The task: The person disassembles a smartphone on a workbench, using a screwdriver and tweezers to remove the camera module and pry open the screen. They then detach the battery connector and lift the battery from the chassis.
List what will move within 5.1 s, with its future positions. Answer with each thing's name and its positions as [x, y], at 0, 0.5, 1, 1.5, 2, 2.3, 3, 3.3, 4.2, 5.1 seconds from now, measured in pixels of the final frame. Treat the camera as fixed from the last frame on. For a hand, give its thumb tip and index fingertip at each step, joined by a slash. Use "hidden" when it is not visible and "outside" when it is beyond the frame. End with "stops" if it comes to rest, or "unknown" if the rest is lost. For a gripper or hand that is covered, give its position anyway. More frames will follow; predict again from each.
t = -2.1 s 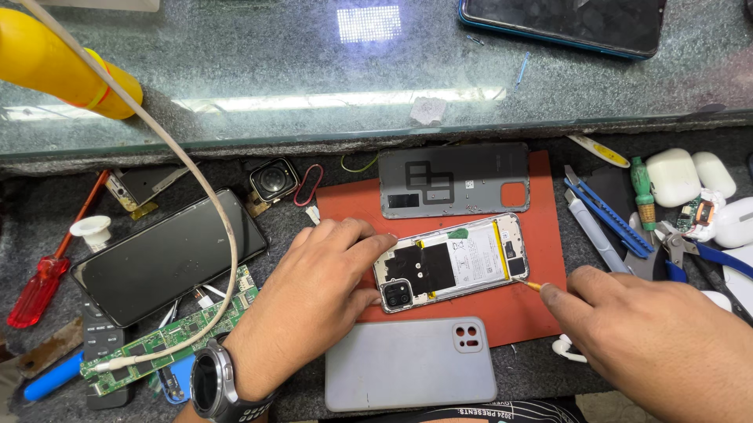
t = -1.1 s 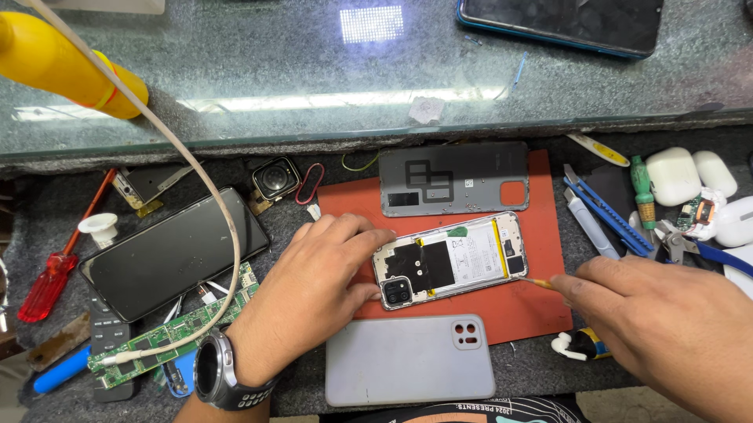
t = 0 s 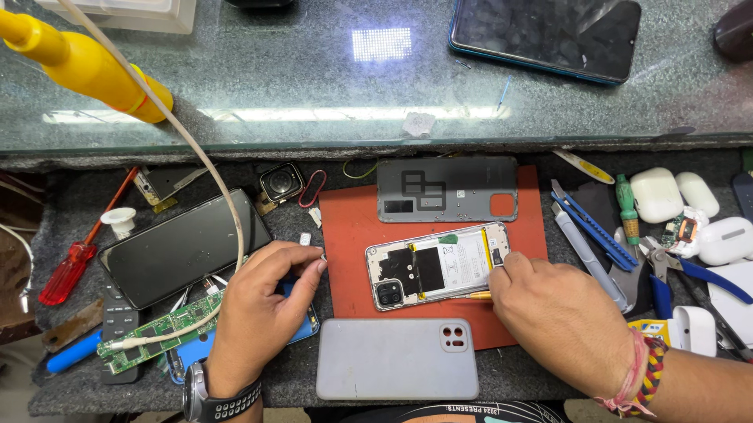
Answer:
gold precision screwdriver: [481, 295] [484, 267] [505, 207] [456, 279] [450, 272] [422, 270] [414, 285] [407, 286] hidden [434, 307]
left hand: [321, 268]/[316, 255] [325, 271]/[321, 259] [347, 291]/[349, 271] [356, 300]/[377, 292] [361, 310]/[371, 286] stops
right hand: [512, 299]/[510, 293] [490, 276]/[503, 258] [495, 221]/[498, 205] [484, 300]/[484, 282] [486, 295]/[480, 279] [467, 294]/[434, 255] [450, 286]/[443, 276] [441, 289]/[436, 277] [519, 68]/[519, 69] [454, 299]/[434, 276]

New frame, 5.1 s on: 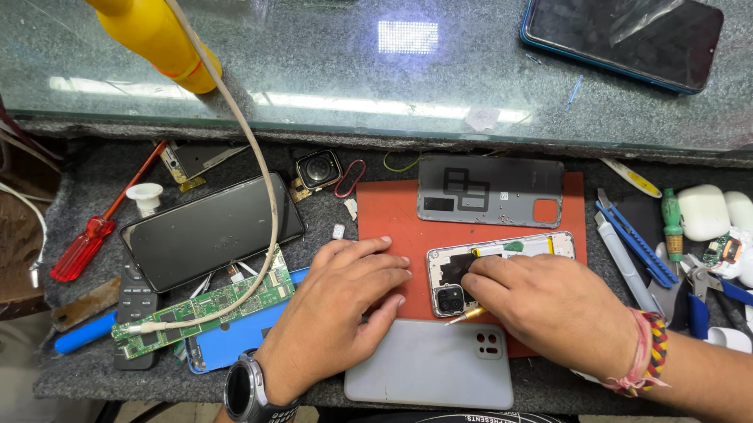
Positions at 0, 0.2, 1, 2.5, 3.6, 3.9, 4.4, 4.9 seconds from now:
gold precision screwdriver: [469, 314] [460, 313] [444, 301] [479, 290] [444, 290] [446, 303] stops
right hand: [491, 308]/[472, 282] [489, 307]/[468, 287] [476, 294]/[465, 279] [491, 288]/[476, 259] [475, 292]/[463, 273] [477, 298]/[465, 282] [475, 300]/[467, 284] [469, 298]/[464, 282]

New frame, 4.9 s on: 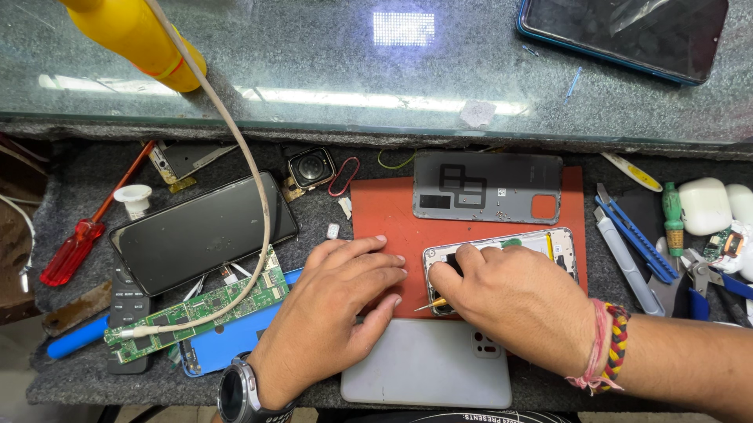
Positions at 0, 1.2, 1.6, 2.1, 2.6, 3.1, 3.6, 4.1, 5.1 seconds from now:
gold precision screwdriver: [439, 303] [455, 292] [490, 218] [462, 276] [424, 319] [410, 314] [411, 322] [446, 265] [447, 319]
right hand: [465, 293]/[459, 277] [474, 288]/[473, 268] [495, 231]/[498, 207] [477, 279]/[469, 258] [448, 315]/[443, 296] [424, 304]/[422, 279] [424, 309]/[423, 285] [465, 258]/[467, 240] [467, 315]/[452, 297]

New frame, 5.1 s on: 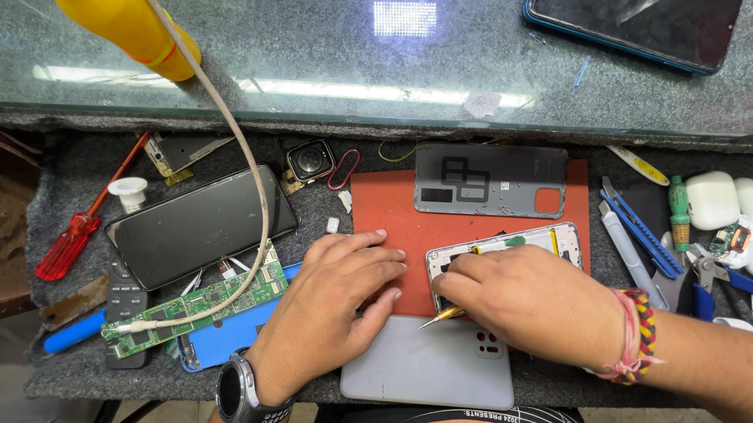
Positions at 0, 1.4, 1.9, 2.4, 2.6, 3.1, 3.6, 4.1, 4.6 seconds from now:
gold precision screwdriver: [448, 314] hidden hidden [467, 251] [454, 251] [440, 255] [455, 240] [503, 181] [533, 269]
left hand: [392, 297]/[402, 272] [395, 286]/[402, 267] [394, 287]/[401, 267] [393, 288]/[400, 266] [394, 289]/[400, 267] [394, 291]/[401, 269] [393, 291]/[400, 269] [395, 294]/[402, 274] [407, 313]/[434, 282]
right hand: [469, 310]/[455, 292] [625, 384]/[635, 369] [558, 366]/[556, 343] [479, 272]/[480, 253] [479, 271]/[482, 255] [480, 261]/[478, 253] [484, 247]/[487, 231] [512, 197]/[512, 175] [564, 289]/[535, 258]

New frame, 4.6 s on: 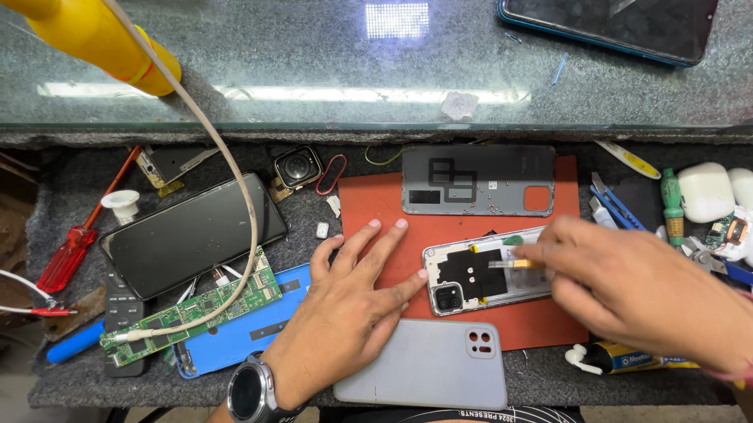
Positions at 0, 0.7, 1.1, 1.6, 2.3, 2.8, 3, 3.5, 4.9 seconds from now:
gold precision screwdriver: [524, 263] [505, 287] [519, 276] [509, 275] [495, 350] [533, 348] stops
pale grey-white utility knife: [602, 216] [602, 216] [602, 216] [602, 216] [602, 216] [602, 216] [602, 216] [583, 309] [508, 332]
left hand: [398, 311]/[423, 279] [398, 303]/[416, 268] [419, 312]/[425, 289] [430, 318]/[425, 293] [425, 299]/[434, 285] [426, 299]/[438, 282] [428, 303]/[439, 285] stops
right hand: [553, 282]/[524, 252] [514, 305]/[509, 279] [513, 290]/[504, 259] [523, 288]/[496, 262] [548, 369]/[533, 372] [601, 299]/[609, 277] [613, 269]/[632, 248] [604, 295]/[569, 280] [503, 365]/[490, 342]

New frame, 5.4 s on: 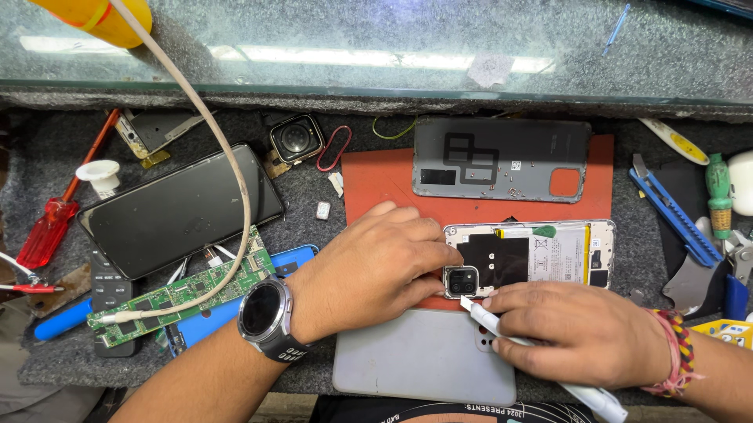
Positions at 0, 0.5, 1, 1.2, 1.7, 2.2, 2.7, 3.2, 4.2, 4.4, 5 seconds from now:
pale grey-white utility knife: [547, 362] [576, 368] [570, 362] [510, 323] [603, 308] [593, 301] [595, 292] [612, 284] [666, 277] [676, 280] [735, 288]
black square camera lens cover: [462, 281] [462, 281] [462, 281] [462, 281] [462, 281] [462, 281] [462, 281] [463, 287] [460, 211] [450, 182] [457, 173]
left hand: [442, 293]/[454, 269] [437, 291]/[456, 268] [441, 292]/[454, 267] [439, 291]/[454, 267] [440, 294]/[457, 268] [441, 293]/[456, 268] [450, 312]/[464, 273] [451, 311]/[466, 279] [444, 223]/[447, 202] [438, 194]/[438, 174] [436, 191]/[436, 174]
right hand: [513, 353]/[508, 341] [526, 365]/[522, 345] [522, 361]/[517, 342] [520, 355]/[515, 343] [524, 309]/[536, 293] [523, 305]/[536, 287] [521, 303]/[533, 283] [530, 294]/[540, 281] [571, 273]/[575, 259] [573, 271]/[576, 258] [595, 261]/[598, 251]

